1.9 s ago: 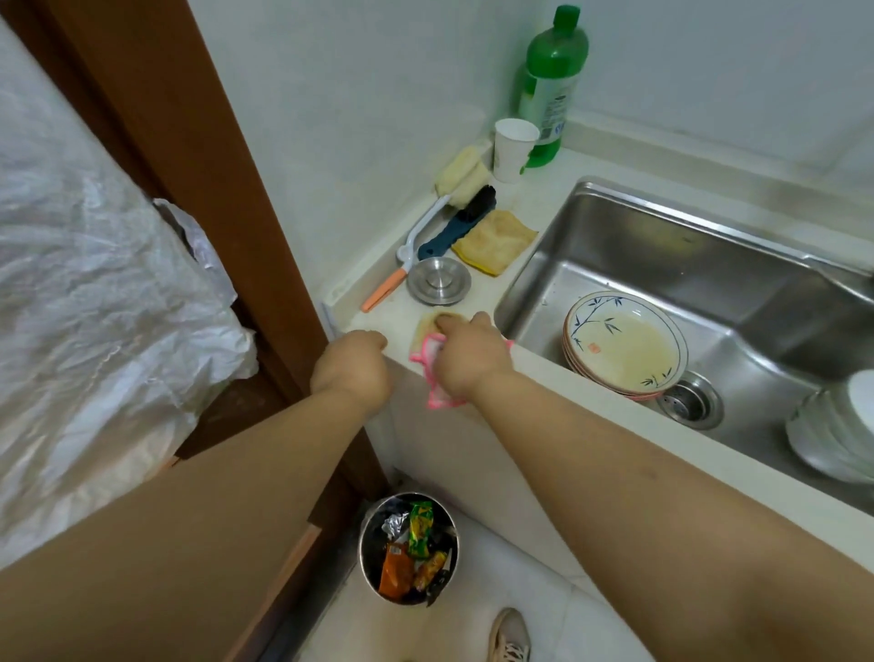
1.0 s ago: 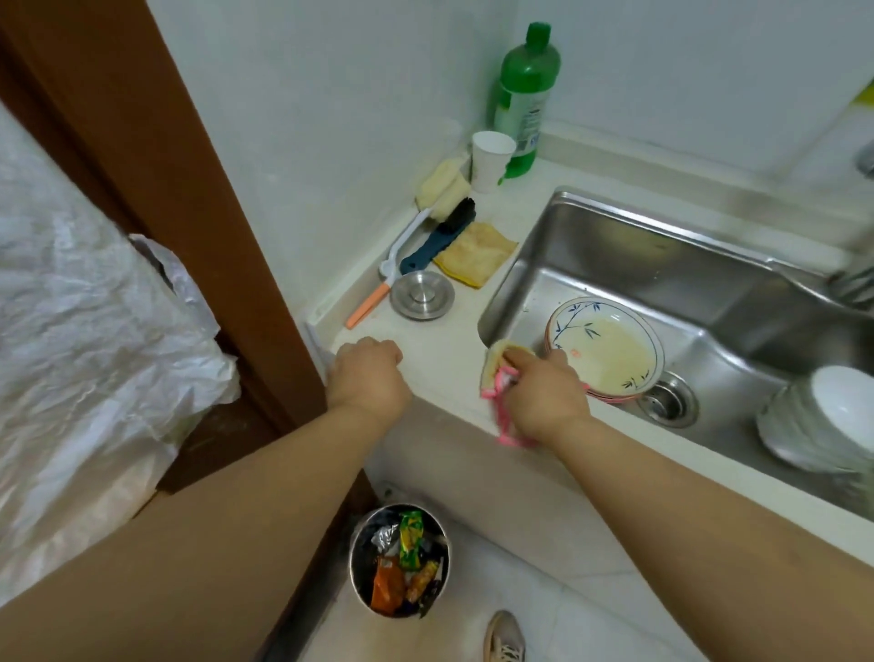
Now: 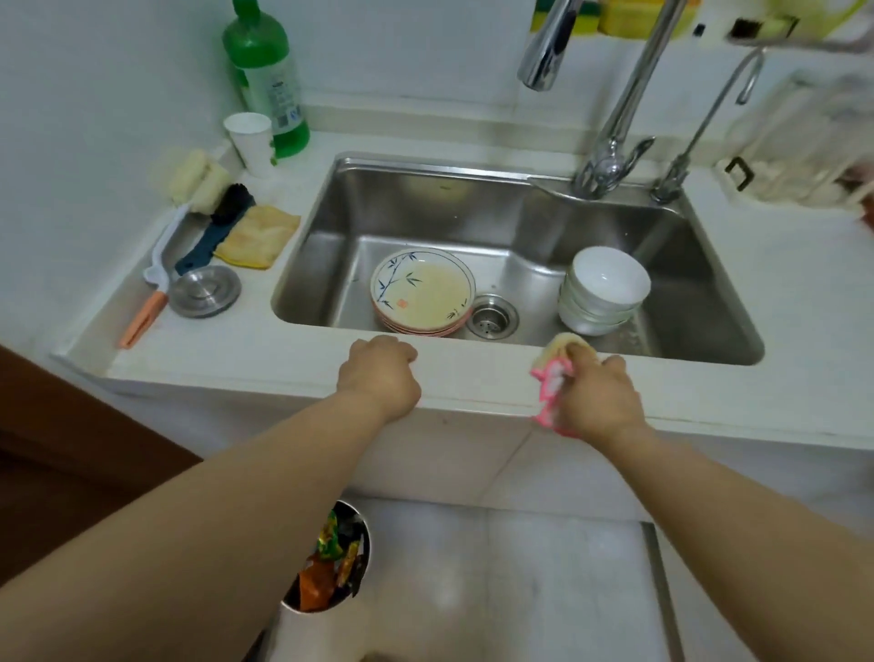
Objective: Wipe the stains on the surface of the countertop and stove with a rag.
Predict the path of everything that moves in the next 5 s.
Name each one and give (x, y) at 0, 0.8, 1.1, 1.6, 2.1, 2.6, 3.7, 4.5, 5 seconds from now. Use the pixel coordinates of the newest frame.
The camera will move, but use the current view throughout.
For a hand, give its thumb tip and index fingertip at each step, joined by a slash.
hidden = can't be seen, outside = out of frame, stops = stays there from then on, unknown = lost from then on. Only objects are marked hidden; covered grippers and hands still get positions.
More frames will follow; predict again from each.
white rag with pink trim: (557, 379) (610, 399) (680, 406) (743, 412) (762, 414) (716, 352) (538, 163) (511, 153) (521, 173)
left hand: (400, 377)/(413, 346) (509, 397)/(508, 386) (515, 367)/(515, 360) (570, 352)/(578, 341) (620, 379)/(622, 365) (613, 338)/(608, 323) (535, 146)/(541, 135) (504, 117)/(508, 128) (536, 131)/(534, 143)
right hand: (544, 405)/(561, 360) (604, 428)/(615, 380) (689, 432)/(676, 373) (739, 421)/(751, 384) (772, 413)/(771, 383) (729, 347)/(706, 334) (639, 161)/(636, 169) (509, 135)/(514, 140) (524, 115)/(523, 137)

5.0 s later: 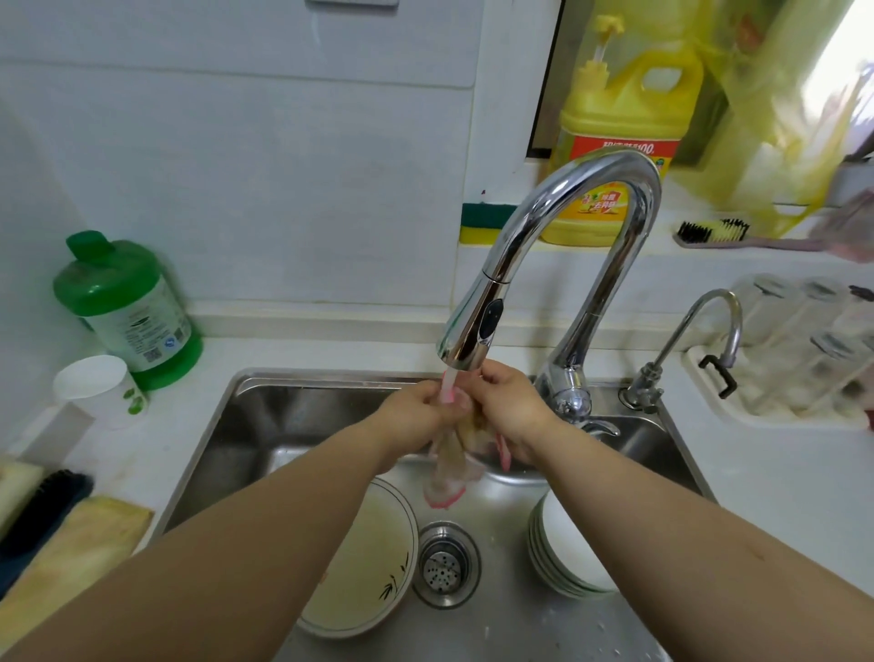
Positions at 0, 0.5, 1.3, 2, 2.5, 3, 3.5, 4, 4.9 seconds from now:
white rag with pink trim: (453, 448) (453, 445) (428, 426) (433, 425) (430, 427) (430, 417) (441, 425) (441, 418) (436, 432)
left hand: (468, 394)/(468, 400) (430, 363)/(440, 380) (403, 383)/(414, 404) (424, 398)/(433, 420) (419, 369)/(427, 386) (418, 388)/(436, 414) (433, 370)/(450, 390) (448, 390)/(454, 402) (404, 381)/(395, 397)
right hand: (450, 374)/(454, 389) (468, 416)/(466, 435) (446, 370)/(436, 374) (419, 370)/(422, 400) (421, 389)/(419, 429) (419, 371)/(421, 373) (417, 356)/(422, 386) (452, 378)/(447, 407) (453, 392)/(464, 415)

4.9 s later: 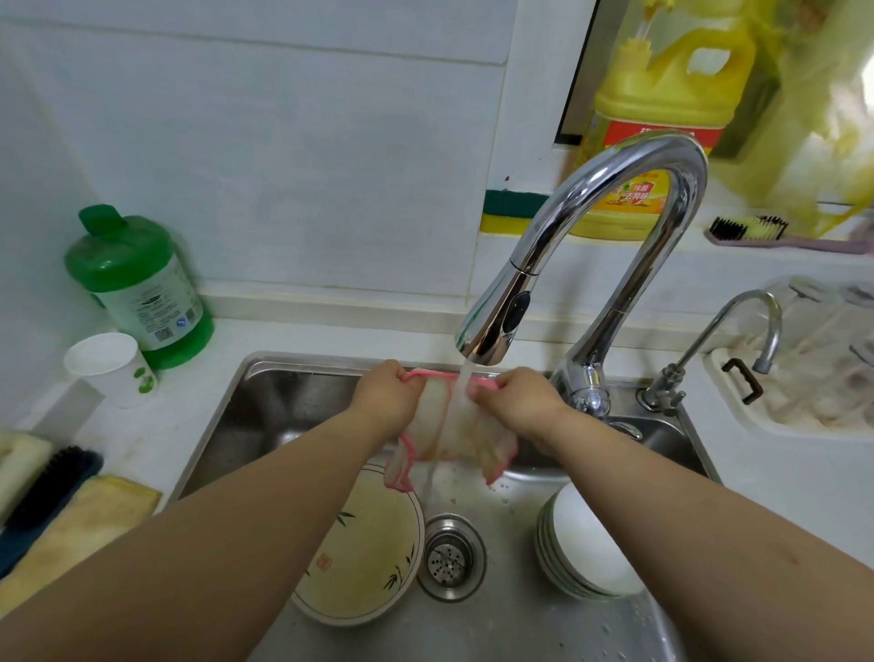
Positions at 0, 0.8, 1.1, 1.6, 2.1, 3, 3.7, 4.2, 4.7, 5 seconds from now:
white rag with pink trim: (449, 426) (446, 402) (444, 373) (471, 406) (445, 406) (446, 434) (453, 413) (448, 433) (462, 412) (454, 426)
left hand: (418, 373)/(408, 389) (430, 363)/(463, 399) (434, 368)/(455, 383) (463, 379)/(476, 384) (397, 399)/(406, 394) (441, 391)/(444, 415) (446, 395)/(456, 400) (470, 388)/(454, 391) (460, 359)/(472, 384) (444, 371)/(456, 385)
right hand: (468, 386)/(478, 410) (441, 350)/(439, 352) (422, 362)/(423, 386) (482, 368)/(471, 381) (462, 379)/(451, 378) (432, 340)/(433, 367) (457, 380)/(451, 383) (465, 393)/(462, 390) (487, 408)/(477, 399) (490, 410)/(485, 392)

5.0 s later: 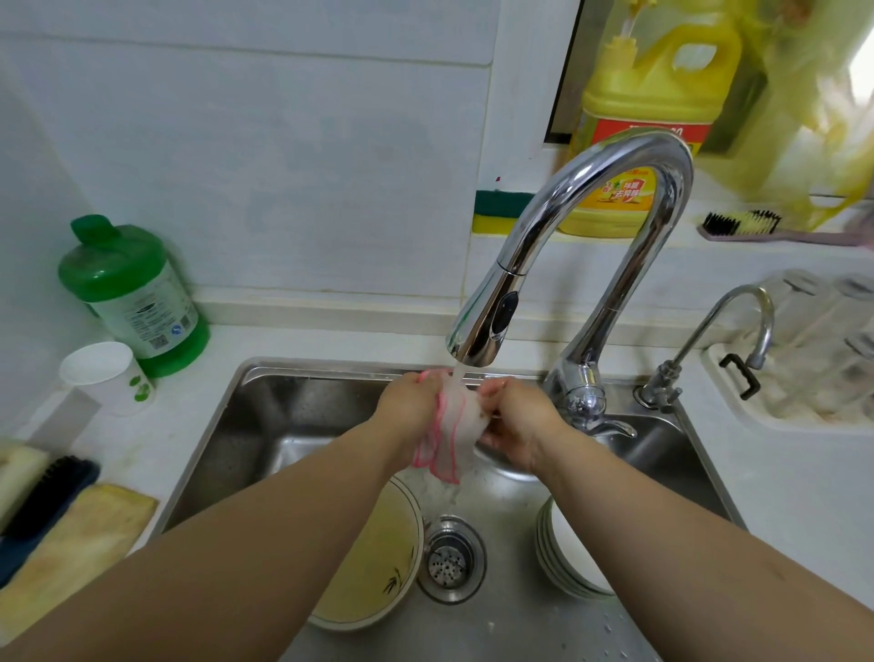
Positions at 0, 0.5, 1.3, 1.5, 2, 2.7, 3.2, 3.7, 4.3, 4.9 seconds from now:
white rag with pink trim: (449, 427) (444, 416) (433, 411) (425, 415) (447, 438) (428, 417) (443, 423) (455, 410) (461, 405) (445, 411)
left hand: (438, 372)/(451, 386) (422, 366)/(436, 375) (401, 395)/(411, 412) (425, 367)/(461, 419) (445, 376)/(454, 409) (427, 368)/(455, 397) (436, 387)/(454, 401) (460, 448)/(463, 433) (439, 416)/(460, 382) (440, 365)/(450, 387)
right hand: (485, 411)/(479, 392) (460, 414)/(438, 397) (456, 381)/(441, 367) (425, 356)/(421, 354) (441, 357)/(436, 377) (402, 360)/(417, 383) (456, 362)/(453, 382) (431, 382)/(429, 382) (483, 373)/(443, 389) (436, 369)/(434, 376)

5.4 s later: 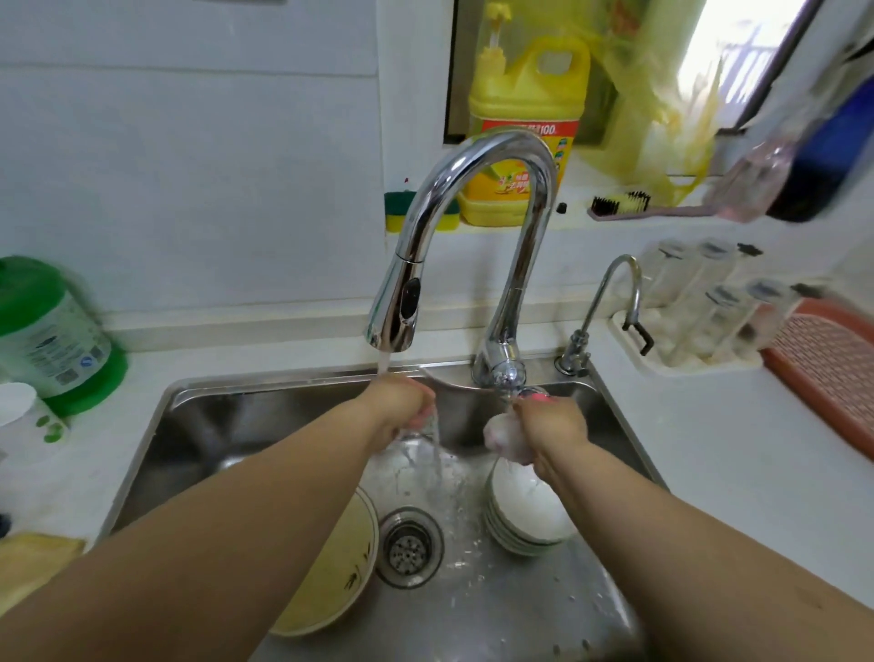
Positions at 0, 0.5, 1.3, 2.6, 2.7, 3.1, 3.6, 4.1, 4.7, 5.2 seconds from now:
white rag with pink trim: (508, 433) (468, 414) (436, 448) (422, 443) (423, 443) (421, 447) (427, 397) (464, 415) (446, 431) (422, 419)
left hand: (427, 401)/(436, 402) (430, 399)/(443, 440) (429, 460)/(437, 438) (405, 463)/(411, 453) (400, 461)/(407, 450) (395, 453)/(398, 414) (422, 410)/(414, 395) (417, 426)/(394, 429) (396, 417)/(408, 423) (418, 414)/(431, 389)
right hand: (513, 401)/(516, 406) (461, 383)/(469, 387) (443, 445)/(414, 441) (442, 505)/(441, 490) (443, 510)/(445, 484) (413, 513)/(423, 501) (418, 462)/(452, 411) (468, 372)/(463, 393) (468, 487)/(447, 435) (436, 447)/(420, 440)

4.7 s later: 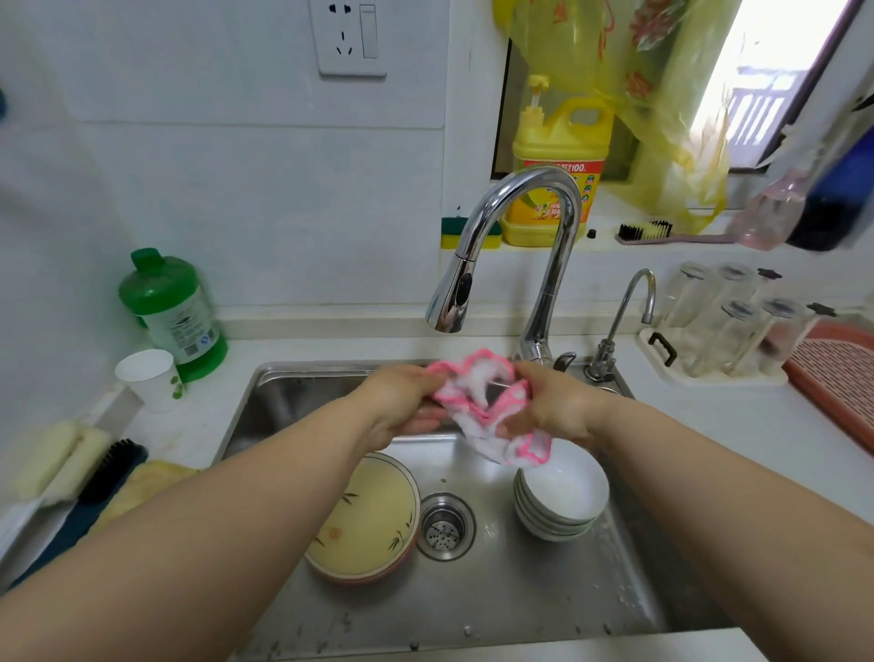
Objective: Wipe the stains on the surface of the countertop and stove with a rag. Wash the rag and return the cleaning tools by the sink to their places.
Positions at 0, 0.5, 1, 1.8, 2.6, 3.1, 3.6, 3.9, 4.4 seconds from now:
white rag with pink trim: (485, 404) (465, 390) (533, 339) (524, 224) (536, 207) (536, 207) hidden hidden hidden
left hand: (448, 377)/(457, 383) (466, 371)/(476, 356) (539, 331)/(548, 294) (556, 158)/(528, 175) (408, 257)/(397, 262) outside outside outside outside
right hand: (502, 433)/(487, 396) (479, 396)/(467, 389) (561, 325)/(552, 297) (559, 159)/(532, 151) (489, 222)/(459, 223) (214, 561)/(231, 551) (208, 570)/(219, 570) (136, 551)/(119, 549) (25, 633)/(32, 602)

